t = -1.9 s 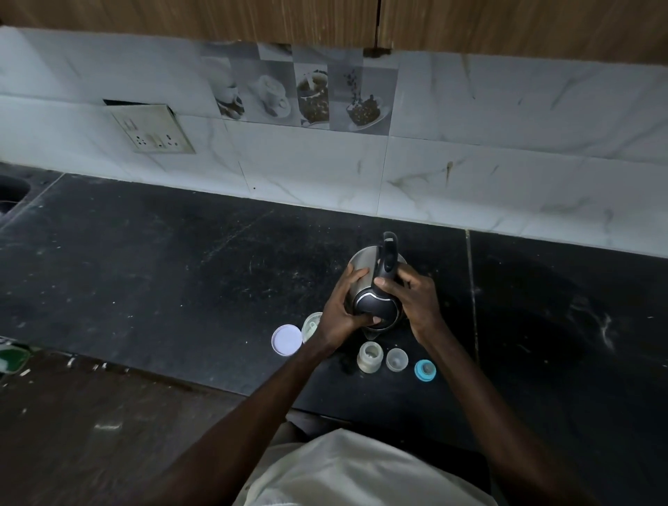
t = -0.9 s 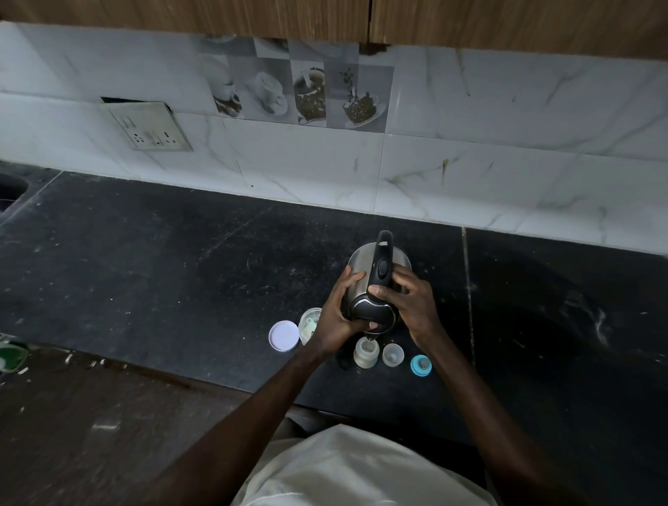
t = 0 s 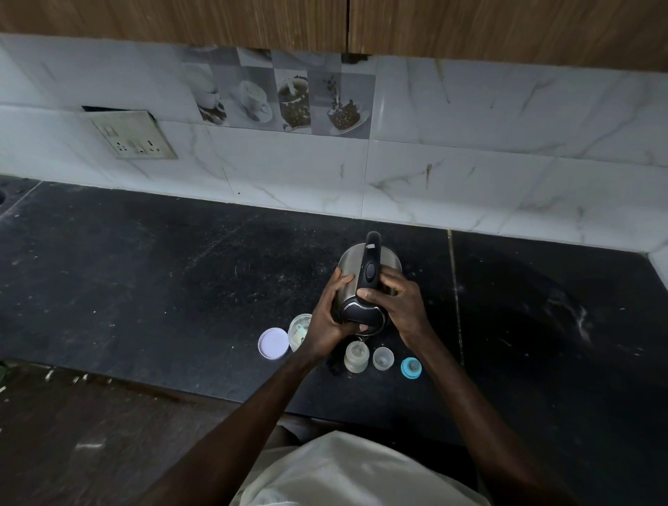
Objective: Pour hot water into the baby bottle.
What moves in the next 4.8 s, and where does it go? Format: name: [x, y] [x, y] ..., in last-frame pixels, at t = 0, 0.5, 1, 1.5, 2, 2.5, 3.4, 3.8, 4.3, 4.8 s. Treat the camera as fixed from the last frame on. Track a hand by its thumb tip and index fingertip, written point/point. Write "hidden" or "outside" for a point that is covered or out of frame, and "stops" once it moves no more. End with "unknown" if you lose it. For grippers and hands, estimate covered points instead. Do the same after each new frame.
left hand: [369, 327]/[352, 277] [371, 323]/[353, 274] [370, 320]/[351, 272] [368, 320]/[349, 273] [366, 320]/[348, 273] [367, 321]/[349, 274] [368, 321]/[350, 275] [368, 321]/[350, 275] [366, 321]/[347, 275] [361, 284]/[353, 248]
right hand: [360, 292]/[363, 278] [360, 290]/[363, 274] [360, 288]/[363, 269] [358, 288]/[361, 271] [359, 288]/[361, 272] [358, 291]/[362, 273] [362, 290]/[365, 272] [361, 290]/[363, 274] [360, 288]/[362, 273] [357, 244]/[358, 250]

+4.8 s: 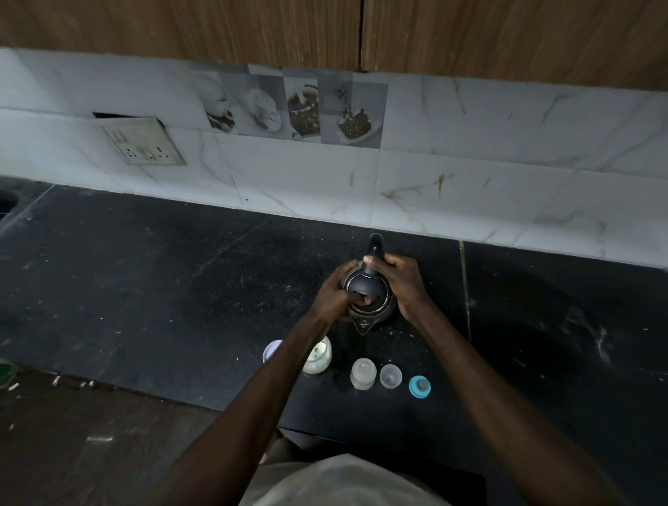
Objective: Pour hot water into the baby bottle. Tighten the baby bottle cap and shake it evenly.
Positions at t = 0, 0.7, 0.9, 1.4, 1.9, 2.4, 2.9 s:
stainless steel electric kettle: [368, 294] [358, 272] stops
blue screw ring with nipple: [420, 387] [420, 387] [420, 387] [420, 387] [420, 387] [414, 384] [415, 353]
left hand: [369, 302]/[361, 264] [355, 259]/[359, 246] [355, 253]/[359, 242] [361, 244]/[359, 238] [354, 241]/[328, 243] [373, 391]/[355, 347] [372, 385]/[362, 365]
right hand: [366, 260]/[366, 265] [354, 227]/[357, 241] [355, 224]/[356, 238] [362, 218]/[359, 239] [394, 277]/[396, 286] [416, 393]/[412, 368] [413, 365]/[414, 343]

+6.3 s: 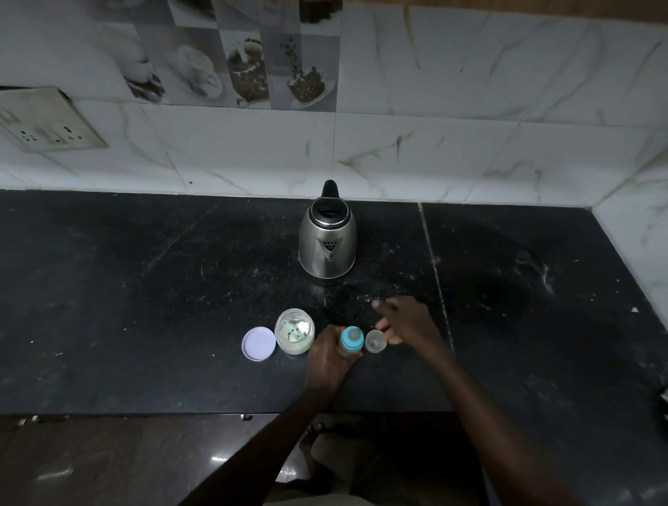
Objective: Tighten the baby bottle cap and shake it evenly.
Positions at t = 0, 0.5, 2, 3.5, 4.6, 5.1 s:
clear plastic bottle cap: [375, 341] [377, 339] [357, 334] hidden [376, 349] [376, 349]
right hand: [375, 303]/[378, 320] [375, 348]/[380, 325] [365, 349]/[351, 323] [356, 346]/[348, 332] [366, 323]/[350, 316] unknown

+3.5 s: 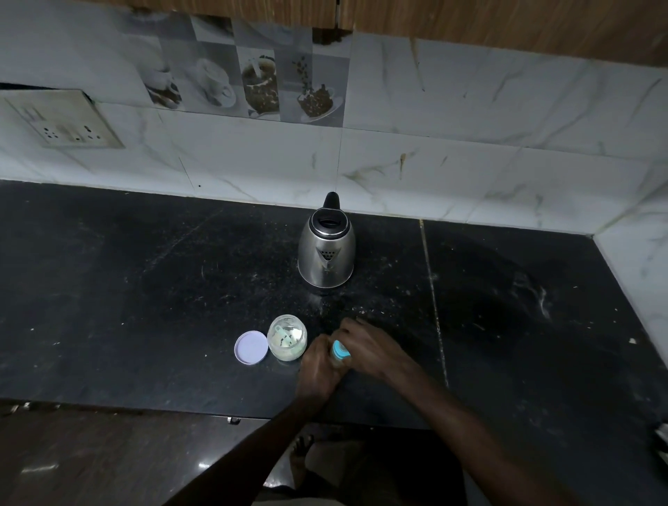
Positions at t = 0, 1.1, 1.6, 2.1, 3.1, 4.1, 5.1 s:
right hand: [346, 356]/[339, 341] [358, 334]/[342, 326] unknown

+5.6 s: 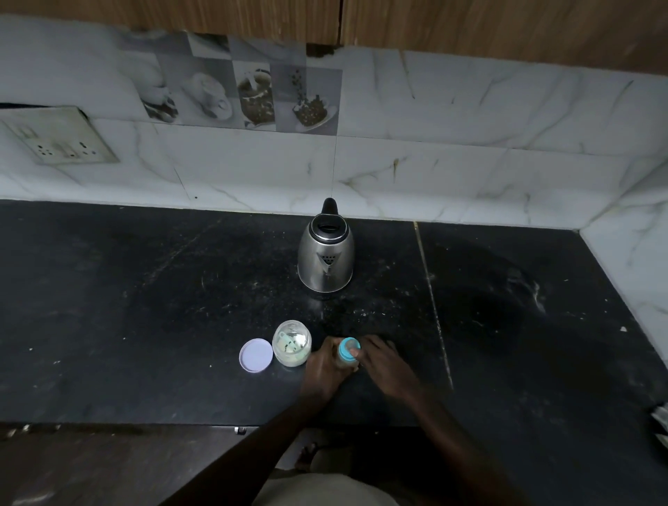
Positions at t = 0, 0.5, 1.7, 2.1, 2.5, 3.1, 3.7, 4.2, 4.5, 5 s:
clear baby bottle: [345, 360] [347, 360] [344, 363] [349, 359] [357, 359] [361, 341] [373, 322] [387, 288] [369, 293] [359, 303]
blue screw ring with nipple: [349, 349] [350, 350] [345, 356] [353, 351] [360, 350] [365, 314] [389, 291] [410, 267] [386, 270] [373, 279]
clear plastic bottle cap: hidden [370, 360] [347, 350] [356, 340] [363, 341] [367, 300] [398, 275] [424, 254] [397, 256] [382, 263]
left hand: [356, 367]/[344, 348] [357, 366]/[347, 348] [360, 363]/[343, 349] [363, 360]/[356, 342] [370, 361]/[364, 335] [375, 339]/[360, 321] [351, 313]/[336, 287] [278, 290]/[311, 295] [293, 288]/[326, 292] [304, 284]/[338, 289]
right hand: [352, 347]/[352, 348] [375, 382]/[369, 352] [349, 357]/[342, 343] [357, 362]/[350, 314] [360, 358]/[359, 327] [351, 334]/[373, 273] [370, 311]/[399, 254] [380, 282]/[435, 237] [359, 287]/[405, 237] [351, 295]/[394, 246]

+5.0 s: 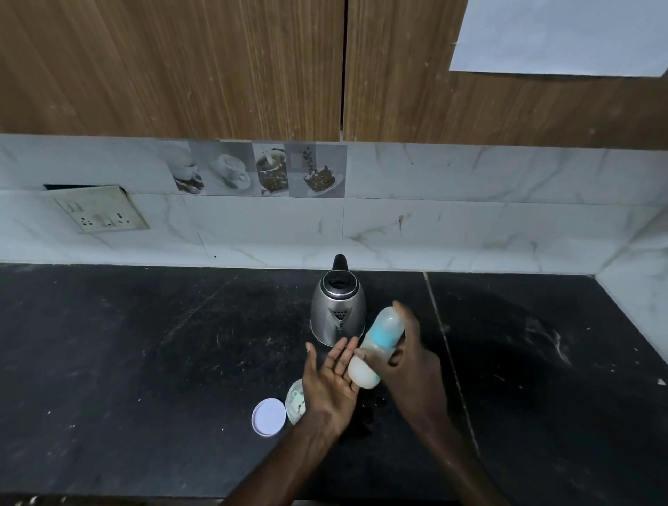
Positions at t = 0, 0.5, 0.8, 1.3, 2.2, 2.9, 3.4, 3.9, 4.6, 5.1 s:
clear baby bottle: [371, 362] [369, 358] [358, 366] [381, 333] [392, 327] [367, 350] [389, 332] [412, 313] [388, 334] [402, 335]
blue screw ring with nipple: [383, 337] [383, 333] [368, 341] [405, 309] [421, 313] [385, 324] [412, 308] [443, 290] [416, 313] [432, 318]
clear plastic bottle cap: [390, 321] [393, 317] [374, 324] [416, 297] [437, 306] [394, 310] [425, 295] [461, 279] [430, 302] [447, 306]
left hand: [317, 342]/[350, 346] [333, 334]/[363, 337] [349, 335]/[379, 344] [333, 329]/[368, 337] [326, 327]/[358, 330] [333, 325]/[366, 326] unknown
right hand: [362, 353]/[401, 304] [359, 346]/[402, 299] [358, 375]/[375, 304] [374, 337]/[424, 281] [378, 323]/[435, 290] [355, 343]/[404, 294] unknown

